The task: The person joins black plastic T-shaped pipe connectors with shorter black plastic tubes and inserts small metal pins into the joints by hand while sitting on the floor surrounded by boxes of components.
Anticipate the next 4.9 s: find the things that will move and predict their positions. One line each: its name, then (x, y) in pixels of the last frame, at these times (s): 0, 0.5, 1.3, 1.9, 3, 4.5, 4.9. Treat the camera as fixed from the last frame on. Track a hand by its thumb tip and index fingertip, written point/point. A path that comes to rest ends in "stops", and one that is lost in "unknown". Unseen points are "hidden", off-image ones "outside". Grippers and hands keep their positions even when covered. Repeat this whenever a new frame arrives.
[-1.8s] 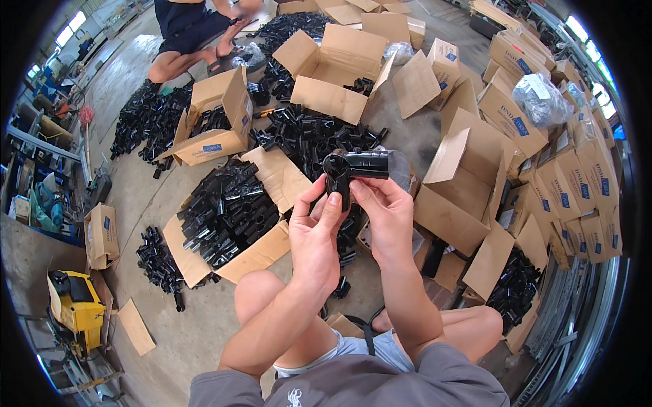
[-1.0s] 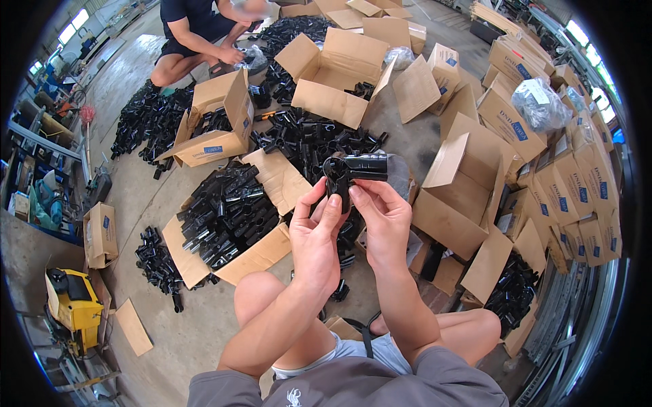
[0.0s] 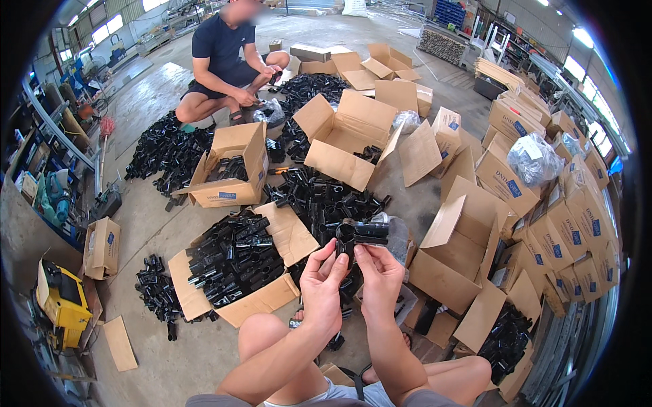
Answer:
black T-shaped pipe connector: (356, 237) (359, 238) (361, 237) (362, 235) (456, 325) hidden hidden
left hand: (344, 257)/(334, 241) (346, 257)/(337, 241) (346, 259)/(338, 243) (348, 259)/(338, 241) (358, 286)/(354, 260) (317, 248)/(315, 226) (338, 269)/(335, 249)
right hand: (358, 251)/(360, 242) (361, 249)/(361, 243) (361, 250)/(364, 243) (366, 248)/(367, 241) (467, 319)/(464, 320) (443, 278)/(443, 274) (393, 239)/(392, 238)

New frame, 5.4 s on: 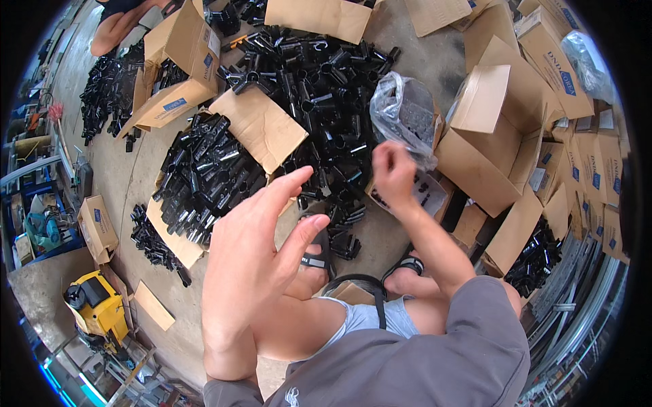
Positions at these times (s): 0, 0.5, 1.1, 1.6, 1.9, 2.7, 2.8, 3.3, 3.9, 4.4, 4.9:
left hand: (318, 219)/(304, 171) (324, 246)/(315, 206) (279, 269)/(272, 238) (306, 282)/(303, 250) (318, 288)/(320, 258) (335, 289)/(341, 258) (335, 293)/(341, 260) (250, 335)/(223, 302) (260, 333)/(254, 291) (272, 362)/(289, 317) (301, 383)/(314, 348)
right hand: (376, 150)/(380, 152) (347, 255)/(349, 247) (339, 245)/(344, 229) (342, 231)/(337, 222) (348, 235)/(342, 218) (341, 234)/(338, 230) (345, 240)/(338, 231) (508, 300)/(529, 271) (494, 307)/(509, 272) (481, 320)/(483, 289) (435, 330)/(437, 303)

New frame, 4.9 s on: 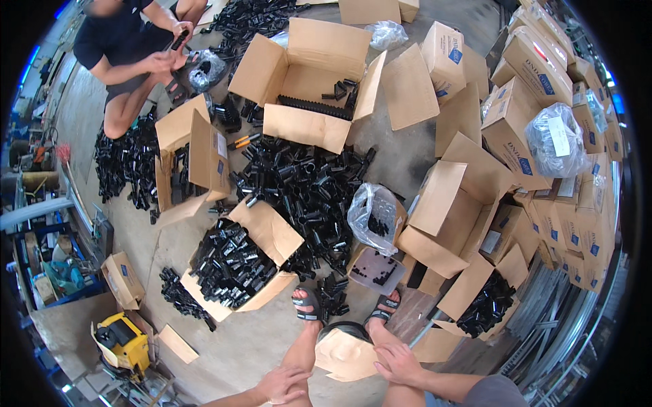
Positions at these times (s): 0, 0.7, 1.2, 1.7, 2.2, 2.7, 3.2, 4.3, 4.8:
left hand: (306, 391)/(312, 372) (330, 395)/(329, 382) (332, 396)/(332, 381) (308, 375)/(302, 367) (290, 340)/(290, 339) (253, 403)/(246, 402) outside (242, 400)/(247, 403) (243, 403)/(248, 406)
right hand: (381, 364)/(382, 349) (363, 384)/(368, 375) (367, 386)/(371, 377) (387, 375)/(390, 366) (431, 375)/(436, 364) (510, 387)/(507, 383) (502, 398)/(501, 392) outside outside

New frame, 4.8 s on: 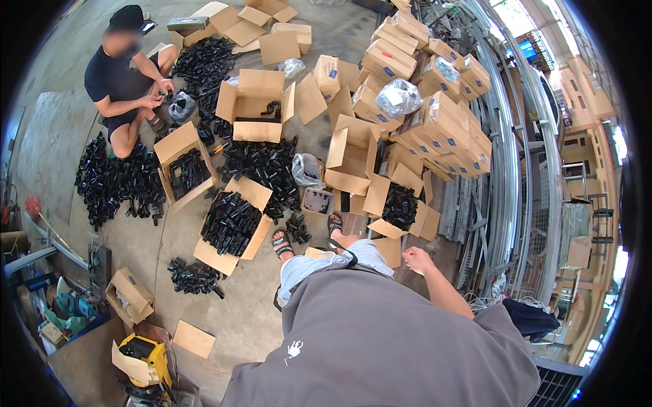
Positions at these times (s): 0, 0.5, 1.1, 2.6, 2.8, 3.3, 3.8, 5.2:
left hand: (277, 298)/(281, 303) (258, 295)/(262, 300) (223, 229)/(230, 242) (300, 26)/(298, 29) outside/(318, 3) (350, 2)/(346, 4) (342, 46)/(343, 47) (325, 54)/(322, 54)
right hand: (404, 254)/(407, 255) (391, 250)/(394, 253) (382, 261)/(383, 265) (401, 92)/(398, 98) (378, 71)/(375, 77) (331, 38)/(325, 40) (304, 26)/(300, 28) (332, 60)/(328, 62)

